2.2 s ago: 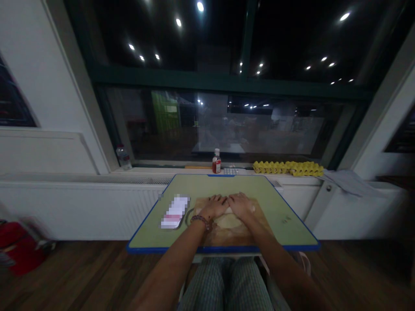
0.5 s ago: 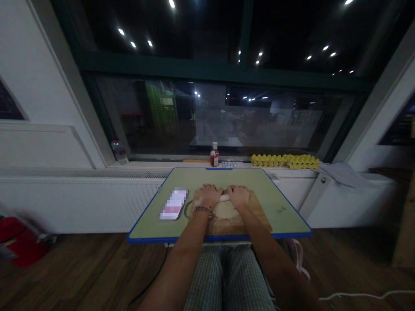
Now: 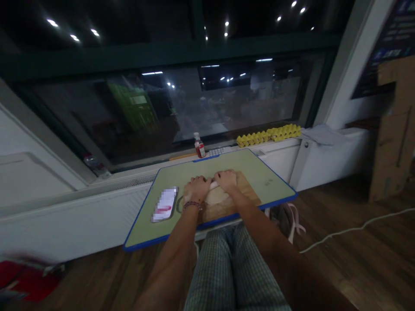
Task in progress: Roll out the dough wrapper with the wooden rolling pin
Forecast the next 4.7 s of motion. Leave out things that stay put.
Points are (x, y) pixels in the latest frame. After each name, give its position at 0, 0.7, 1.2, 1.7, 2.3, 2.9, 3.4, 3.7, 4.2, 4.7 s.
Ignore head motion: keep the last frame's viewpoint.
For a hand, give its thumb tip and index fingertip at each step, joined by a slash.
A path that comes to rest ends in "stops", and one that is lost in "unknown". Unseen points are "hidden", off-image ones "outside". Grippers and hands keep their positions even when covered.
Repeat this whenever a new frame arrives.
wooden rolling pin: (213, 185) (214, 192) (216, 191) (217, 199) (218, 198) (217, 190) (218, 196) (218, 199) (218, 191) (217, 186)
left hand: (209, 183)/(209, 182) (206, 194)/(206, 186) (204, 191)/(205, 188) (205, 205)/(207, 200) (208, 199)/(207, 194) (206, 184)/(205, 186) (208, 194)/(207, 189) (210, 204)/(209, 195) (208, 186)/(207, 184) (208, 180)/(205, 180)
right hand: (217, 174)/(220, 177) (225, 191)/(220, 184) (224, 180)/(225, 182) (231, 193)/(229, 184) (229, 189)/(229, 185) (224, 180)/(224, 178) (227, 185)/(227, 181) (230, 192)/(229, 184) (226, 182)/(224, 179) (222, 172)/(224, 174)

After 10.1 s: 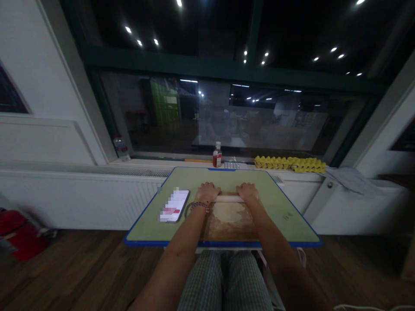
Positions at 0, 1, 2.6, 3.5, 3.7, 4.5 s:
left hand: (219, 188)/(214, 189) (219, 188)/(214, 189) (224, 197)/(223, 192) (223, 193)/(222, 187) (220, 188)/(219, 185) (218, 181)/(216, 183)
right hand: (238, 186)/(242, 189) (238, 187)/(242, 188) (239, 196)/(236, 194) (237, 196)/(234, 193) (235, 192)/(234, 191) (233, 188)/(233, 188)

